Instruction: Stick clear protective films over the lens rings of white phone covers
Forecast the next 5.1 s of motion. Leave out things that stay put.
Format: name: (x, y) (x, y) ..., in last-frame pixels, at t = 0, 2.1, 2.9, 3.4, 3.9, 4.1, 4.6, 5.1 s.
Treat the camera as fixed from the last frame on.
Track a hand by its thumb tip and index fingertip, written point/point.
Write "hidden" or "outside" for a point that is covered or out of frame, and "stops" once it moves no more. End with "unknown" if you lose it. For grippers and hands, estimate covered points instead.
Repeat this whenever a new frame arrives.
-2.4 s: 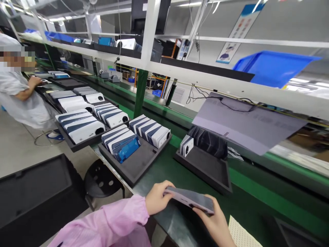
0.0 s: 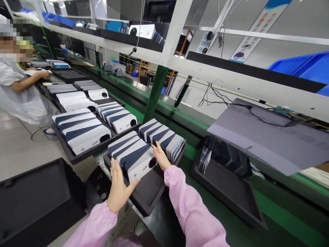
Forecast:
stack of white phone covers with blue inner film: hidden hidden outside (267, 246) outside outside outside outside

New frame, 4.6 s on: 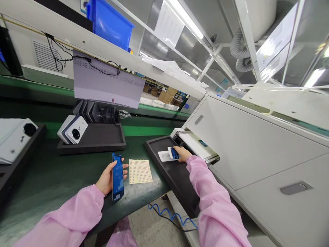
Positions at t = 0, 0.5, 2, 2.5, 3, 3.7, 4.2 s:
stack of white phone covers with blue inner film: (118, 177) (116, 178) (103, 169) (102, 169) (100, 170) (90, 185) (81, 189)
single white phone cover: (166, 156) (166, 156) (166, 156) (166, 155) (166, 156) (123, 166) hidden
left hand: (119, 162)/(124, 159) (118, 163)/(123, 159) (112, 177)/(108, 164) (110, 175)/(107, 165) (107, 177)/(104, 166) (88, 170)/(107, 176) (82, 182)/(98, 178)
right hand: (174, 156)/(173, 151) (176, 154)/(175, 144) (106, 180)/(109, 149) (169, 156)/(168, 152) (166, 154)/(166, 151) (137, 157)/(133, 158) (94, 175)/(85, 180)

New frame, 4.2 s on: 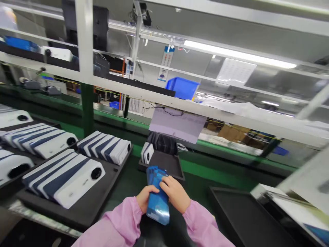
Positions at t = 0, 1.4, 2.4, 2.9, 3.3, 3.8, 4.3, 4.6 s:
stack of white phone covers with blue inner film: (158, 195) (163, 190) (165, 178) (168, 180) (173, 188) (169, 192) (167, 188) (168, 193)
left hand: (160, 190)/(169, 194) (170, 205)/(168, 184) (169, 196)/(164, 180) (172, 197)/(168, 182) (178, 212)/(174, 182) (171, 208)/(172, 189) (169, 211)/(173, 199) (166, 205)/(180, 212)
right hand: (167, 189)/(161, 189) (157, 191)/(155, 185) unknown

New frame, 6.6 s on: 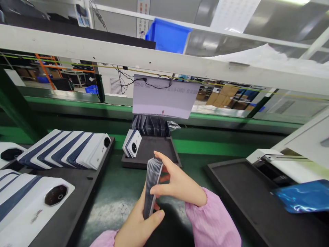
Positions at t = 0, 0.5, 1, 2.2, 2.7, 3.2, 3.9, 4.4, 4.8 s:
stack of white phone covers with blue inner film: (152, 187) (157, 200) (171, 205) (171, 195) (177, 216) (177, 202) (180, 204) (181, 204) (181, 206)
left hand: (162, 209)/(161, 198) (164, 209)/(165, 197) (161, 203)/(177, 209) (170, 208)/(166, 190) (173, 219)/(176, 203) (174, 212)/(168, 192) (173, 212)/(173, 195) (172, 214)/(171, 195) (173, 215)/(171, 195)
right hand: (152, 193)/(154, 153) (162, 174)/(161, 159) (179, 180)/(176, 166) (179, 182)/(180, 164) (202, 217)/(170, 163) (184, 206)/(177, 163) (193, 196)/(179, 164) (197, 205)/(179, 166) (195, 200)/(178, 166)

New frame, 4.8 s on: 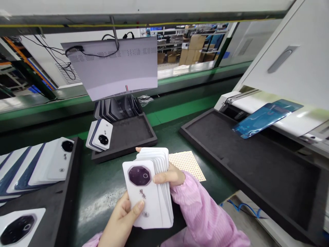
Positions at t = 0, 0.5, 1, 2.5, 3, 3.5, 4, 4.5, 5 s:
stack of white phone covers with blue inner film: (148, 189) (147, 190) (145, 183) (147, 178) (145, 181) (145, 183) (146, 182) (141, 173) (144, 190)
left hand: (144, 199)/(144, 178) (142, 197)/(141, 177) (141, 191)/(144, 176) (137, 185)/(138, 176) (135, 188)/(140, 179) (136, 196)/(142, 187) (135, 195)/(141, 185) (136, 183)/(136, 180) (141, 199)/(144, 186)
right hand: (154, 181)/(139, 150) (151, 175)/(140, 147) (149, 172)/(140, 151) (155, 161)/(150, 154) (155, 161)/(148, 155) (159, 168)/(147, 151) (159, 172)/(147, 152) (142, 184)/(134, 159) (145, 179)/(138, 165)

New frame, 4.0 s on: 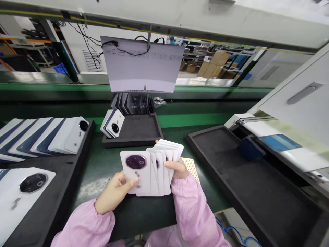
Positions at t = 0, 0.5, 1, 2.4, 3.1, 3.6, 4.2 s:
stack of white phone covers with blue inner film: (150, 169) (146, 162) (147, 176) (147, 178) (149, 176) stops
left hand: (139, 178)/(144, 172) (139, 170)/(139, 168) (143, 183)/(146, 173) (140, 186)/(137, 168) (142, 185)/(139, 165) (143, 187)/(140, 168) (143, 186)/(141, 168)
right hand: (164, 163)/(157, 145) (147, 170)/(143, 148) (151, 166)/(146, 154) (157, 163)/(148, 150) (161, 158)/(153, 143) (165, 159)/(153, 146) (163, 156)/(151, 144)

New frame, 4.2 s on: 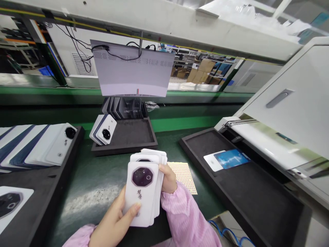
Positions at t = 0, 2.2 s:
stack of white phone covers with blue inner film: (145, 188) (134, 195)
left hand: (137, 199)/(135, 178) (129, 220)/(129, 182)
right hand: (158, 165)/(145, 152) (149, 157)/(152, 159)

